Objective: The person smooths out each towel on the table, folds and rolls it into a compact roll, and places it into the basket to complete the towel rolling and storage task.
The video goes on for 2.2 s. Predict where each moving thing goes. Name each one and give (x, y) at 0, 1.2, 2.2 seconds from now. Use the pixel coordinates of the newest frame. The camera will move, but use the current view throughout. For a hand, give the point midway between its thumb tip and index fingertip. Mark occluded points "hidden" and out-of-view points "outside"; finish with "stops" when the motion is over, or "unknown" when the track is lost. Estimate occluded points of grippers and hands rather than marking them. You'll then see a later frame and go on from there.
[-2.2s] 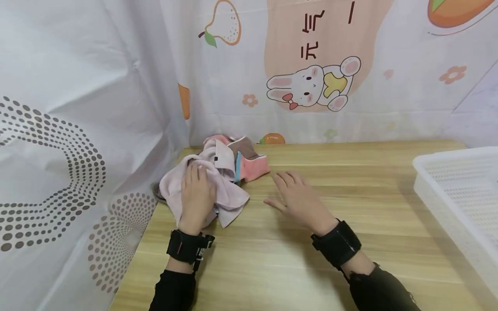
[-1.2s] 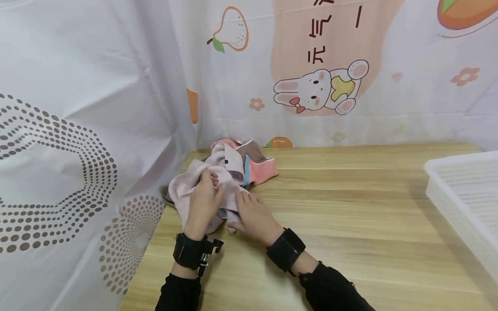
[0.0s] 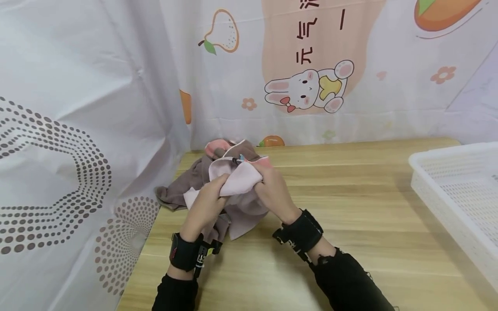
light pink towel: (235, 194) (272, 198) (283, 216)
left hand: (235, 188) (185, 174) (164, 167)
right hand: (256, 174) (346, 157) (412, 220)

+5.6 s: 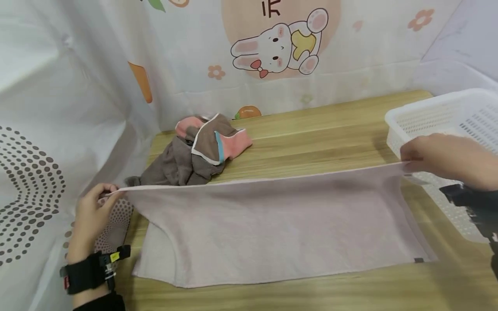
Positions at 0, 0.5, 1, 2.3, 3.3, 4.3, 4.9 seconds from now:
light pink towel: (280, 226) (281, 236) (281, 240) (277, 238) (285, 236) (297, 228) (318, 218)
left hand: (121, 194) (112, 244) (129, 257) (141, 228) (251, 230) (286, 223) (307, 211)

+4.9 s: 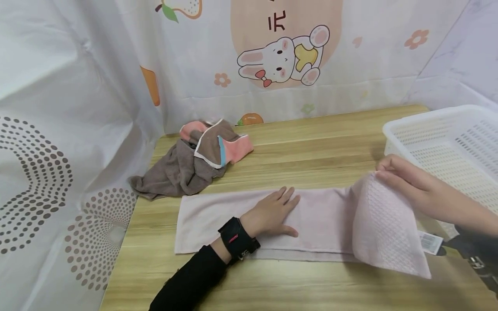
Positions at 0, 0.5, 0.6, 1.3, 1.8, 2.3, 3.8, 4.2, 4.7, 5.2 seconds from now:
light pink towel: (315, 223) (328, 220) (329, 219) (307, 217) (279, 217) (256, 216) (263, 214) (268, 215) (271, 214) (279, 218)
left hand: (305, 217) (322, 211) (327, 211) (254, 205) unknown
right hand: (388, 180) (378, 177) (375, 176) (338, 170) (284, 174) (240, 174) (282, 207) (300, 208) (311, 208) (319, 195)

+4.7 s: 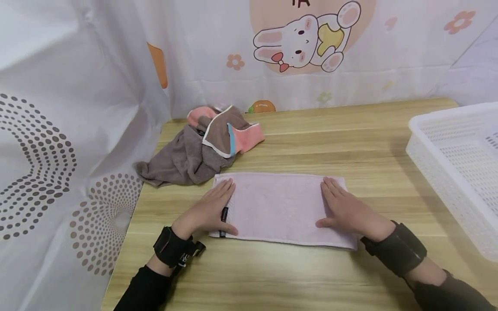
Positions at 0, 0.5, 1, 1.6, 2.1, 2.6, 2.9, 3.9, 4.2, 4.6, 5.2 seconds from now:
light pink towel: (282, 208) (290, 213) (306, 221) (315, 220) (315, 219) (314, 218) (314, 217) (314, 221) (314, 222) (314, 221) (307, 216)
left hand: (241, 209) (247, 227) (280, 265) (305, 276) (291, 160) (289, 150) (290, 154) (287, 170) (290, 169) (290, 170) (284, 166)
right hand: (324, 205) (333, 191) (312, 169) (300, 168) (333, 147) (333, 155) (334, 155) (338, 172) stops

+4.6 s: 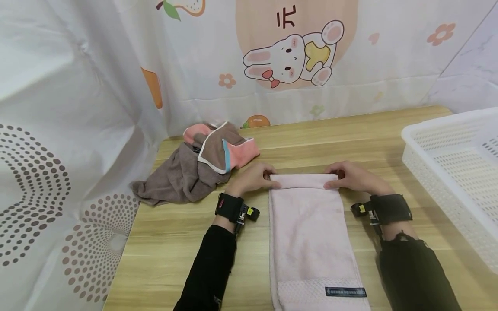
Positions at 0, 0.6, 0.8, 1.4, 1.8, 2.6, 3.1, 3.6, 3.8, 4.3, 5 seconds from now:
light pink towel: (312, 237) (305, 231) (306, 232) (305, 233) (305, 234) (303, 215) (302, 217) (302, 218) (302, 218) (301, 195) (301, 200)

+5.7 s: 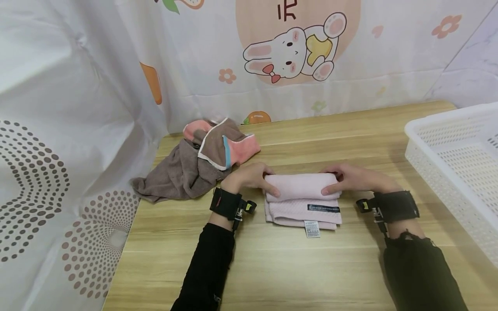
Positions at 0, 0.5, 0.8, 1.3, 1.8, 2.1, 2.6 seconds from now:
light pink towel: (303, 197) (303, 189) (303, 179) (304, 185) (303, 186) (301, 187) (319, 191)
left hand: (284, 188) (285, 186) (286, 179) (288, 184) (287, 192) (289, 192) (305, 194)
right hand: (326, 187) (327, 185) (329, 179) (331, 191) (324, 194) (322, 188) (349, 196)

